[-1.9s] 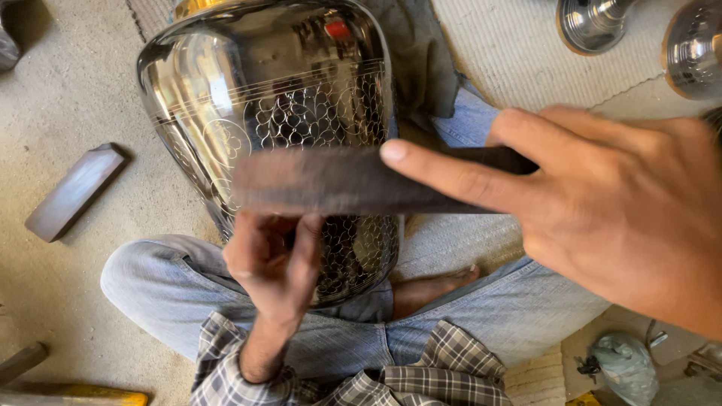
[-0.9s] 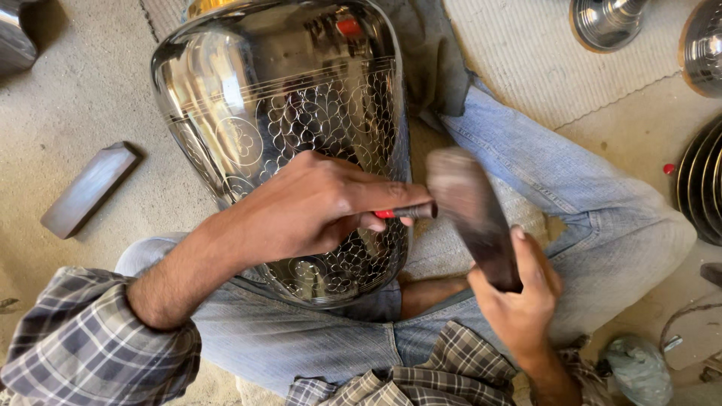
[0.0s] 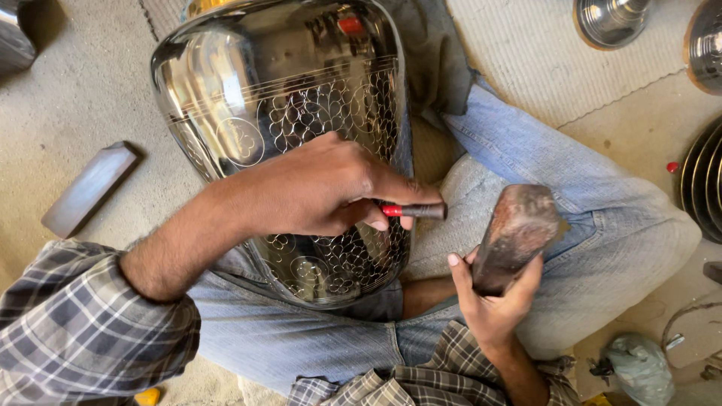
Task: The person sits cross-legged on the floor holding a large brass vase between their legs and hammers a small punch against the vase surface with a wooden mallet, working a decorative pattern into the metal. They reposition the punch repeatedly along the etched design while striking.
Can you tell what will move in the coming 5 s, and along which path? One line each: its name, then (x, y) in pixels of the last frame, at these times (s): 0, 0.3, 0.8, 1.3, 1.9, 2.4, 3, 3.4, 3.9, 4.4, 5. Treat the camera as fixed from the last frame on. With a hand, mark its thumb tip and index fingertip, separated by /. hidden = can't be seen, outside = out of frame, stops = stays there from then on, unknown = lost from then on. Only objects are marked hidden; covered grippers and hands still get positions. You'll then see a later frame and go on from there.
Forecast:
dark wooden mallet: (513, 240) (525, 260) (482, 172) (431, 111) (374, 136) (335, 148) (421, 136) (424, 141) (510, 199) (576, 163) (451, 185)
small metal punch with red band: (412, 211) (411, 226) (388, 187) (332, 182) (335, 192) (305, 204) (343, 184) (323, 194) (321, 185) (373, 177) (378, 193)
left hand: (391, 228)/(444, 203) (368, 231)/(423, 220) (331, 199)/(385, 174) (334, 198)/(327, 166) (344, 197)/(330, 172) (320, 198)/(295, 192) (354, 197)/(338, 158) (340, 192)/(325, 171) (340, 203)/(318, 158) (368, 195)/(377, 153) (366, 204)/(388, 167)
right hand: (460, 261)/(534, 238) (477, 262)/(542, 246) (508, 225)/(535, 171) (513, 189)/(507, 88) (509, 158)/(430, 83) (510, 155)/(401, 93) (533, 173)/(477, 94) (533, 182)/(474, 113) (478, 257)/(498, 203) (499, 226)/(556, 179) (489, 232)/(498, 184)

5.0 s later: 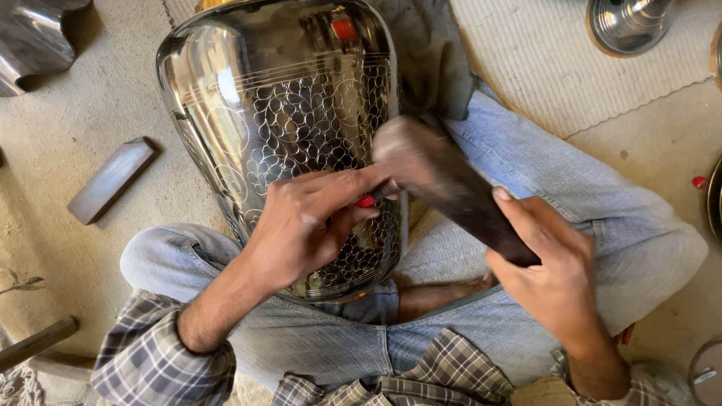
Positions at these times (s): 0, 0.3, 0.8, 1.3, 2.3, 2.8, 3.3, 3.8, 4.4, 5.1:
dark wooden mallet: (455, 192) (519, 192) (460, 222) (492, 222) (470, 226) (623, 167) (624, 123) (552, 109) (563, 174) (471, 237)
small metal punch with red band: (378, 195) (402, 203) (406, 226) (404, 224) (407, 219) (373, 191) (336, 191) (345, 182) (389, 199) (411, 229)
left hand: (366, 207)/(387, 169) (364, 213)/(410, 185) (371, 227)/(428, 217) (352, 234)/(423, 205) (364, 227)/(421, 208) (357, 205)/(374, 168) (349, 205)/(331, 180) (350, 199)/(343, 160) (377, 213)/(399, 182) (376, 231)/(434, 224)
right hand: (494, 242)/(502, 192) (475, 258)/(525, 195) (455, 266)/(495, 225) (469, 273)/(515, 223) (475, 267)/(507, 227) (508, 239)/(550, 189) (540, 206)/(603, 145) (525, 190)/(616, 104) (504, 247)/(558, 181) (477, 275)/(503, 235)

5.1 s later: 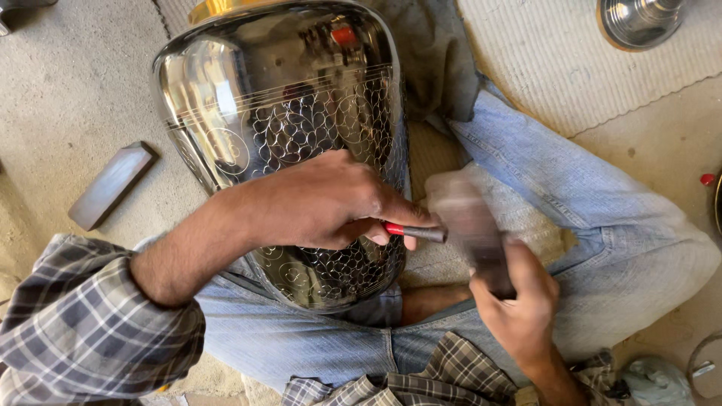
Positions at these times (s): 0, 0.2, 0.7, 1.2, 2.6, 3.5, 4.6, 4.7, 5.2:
dark wooden mallet: (474, 235) (471, 222) (537, 132) (476, 104) (482, 171) (586, 234) (589, 109) (432, 166) (394, 177)
small metal punch with red band: (414, 231) (402, 213) (354, 191) (315, 207) (388, 188) (417, 219) (348, 189) (340, 194) (312, 211)
left hand: (379, 233)/(437, 227) (365, 213)/(419, 197) (347, 201)/(347, 166) (329, 208)/(312, 191) (370, 209)/(392, 170) (389, 229)/(442, 215) (343, 196)/(348, 164) (345, 196)/(338, 158) (325, 203)/(312, 196)
right hand: (479, 272)/(506, 235) (483, 264)/(511, 220) (512, 212)/(535, 159) (543, 193)/(542, 117) (505, 224)/(536, 150) (479, 268)/(570, 230) (519, 203)/(563, 115) (537, 201)/(490, 142) (545, 207)/(447, 154)

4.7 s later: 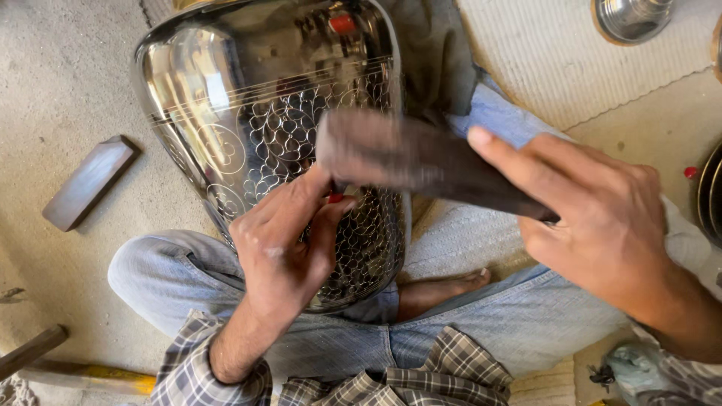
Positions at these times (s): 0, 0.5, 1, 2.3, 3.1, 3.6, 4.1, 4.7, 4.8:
dark wooden mallet: (429, 161) (391, 172) (624, 84) (499, 210) (418, 146) (403, 153) (402, 141) (361, 177) (336, 168)
small metal punch with red band: (336, 191) (307, 208) (291, 193) (412, 210) (322, 194) (292, 198) (327, 196) hidden hidden
left hand: (340, 192)/(334, 153) (319, 200)/(307, 193) (320, 195)/(275, 177) (367, 207)/(439, 205) (333, 193)/(310, 161) (304, 197)/(267, 167) (341, 193)/(331, 187) (319, 218)/(257, 210) (310, 214)/(253, 210)
right hand: (532, 195)/(489, 137) (542, 202)/(446, 150) (549, 159)/(524, 67) (501, 242)/(542, 201) (546, 176)/(467, 110) (547, 168)/(450, 102) (550, 156)/(466, 95) (520, 149)/(369, 157) (524, 153)/(377, 147)

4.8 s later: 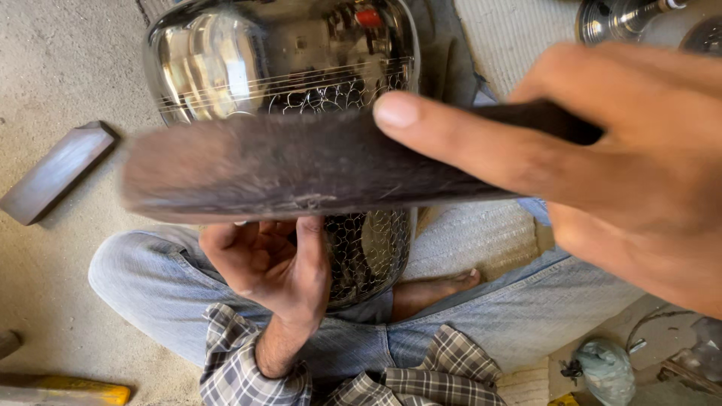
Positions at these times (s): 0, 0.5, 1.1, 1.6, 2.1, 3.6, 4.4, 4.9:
dark wooden mallet: (350, 164) (386, 156) (536, 128) (476, 184) (640, 110) (550, 172) (422, 148) (501, 215)
small metal punch with red band: hidden hidden (392, 177) (378, 178) (318, 168) (407, 183) (329, 176) (403, 184)
left hand: (306, 211)/(247, 206) (317, 193)/(306, 185) (357, 188)/(401, 157) (363, 187)/(381, 179) (335, 173)/(319, 150) (342, 194)/(414, 165) (337, 180)/(331, 142) (386, 203)/(409, 167)
right hand: (528, 157)/(401, 143) (549, 159)/(435, 115) (513, 204)/(567, 120) (498, 232)/(514, 174) (546, 171)/(563, 102) (498, 230)/(548, 181) (526, 187)/(497, 121) (457, 268)/(504, 213)

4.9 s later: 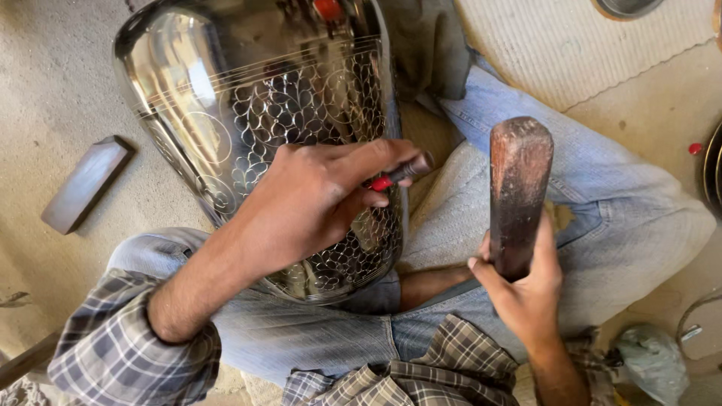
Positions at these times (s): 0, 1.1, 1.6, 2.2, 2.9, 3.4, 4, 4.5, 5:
dark wooden mallet: (518, 197) (618, 208) (544, 140) (527, 154) (598, 193) (674, 234) (557, 132) (458, 77) (293, 95)
small metal punch with red band: (400, 173) (398, 161) (383, 149) (348, 136) (369, 146) (411, 178) (400, 160) (347, 160) (303, 180)
left hand: (384, 194)/(405, 155) (380, 184)/(416, 137) (375, 177)/(396, 129) (345, 155)/(371, 115) (370, 169)/(380, 124) (389, 194)/(438, 166) (373, 177)/(408, 142) (351, 174)/(342, 125) (326, 183)/(292, 150)
right hand: (473, 256)/(521, 195) (517, 246)/(640, 201) (503, 225)/(555, 139) (510, 226)/(554, 155) (518, 249)/(561, 221) (536, 249)/(649, 215) (547, 201)/(589, 131) (531, 158)/(529, 46) (467, 127)/(342, 42)

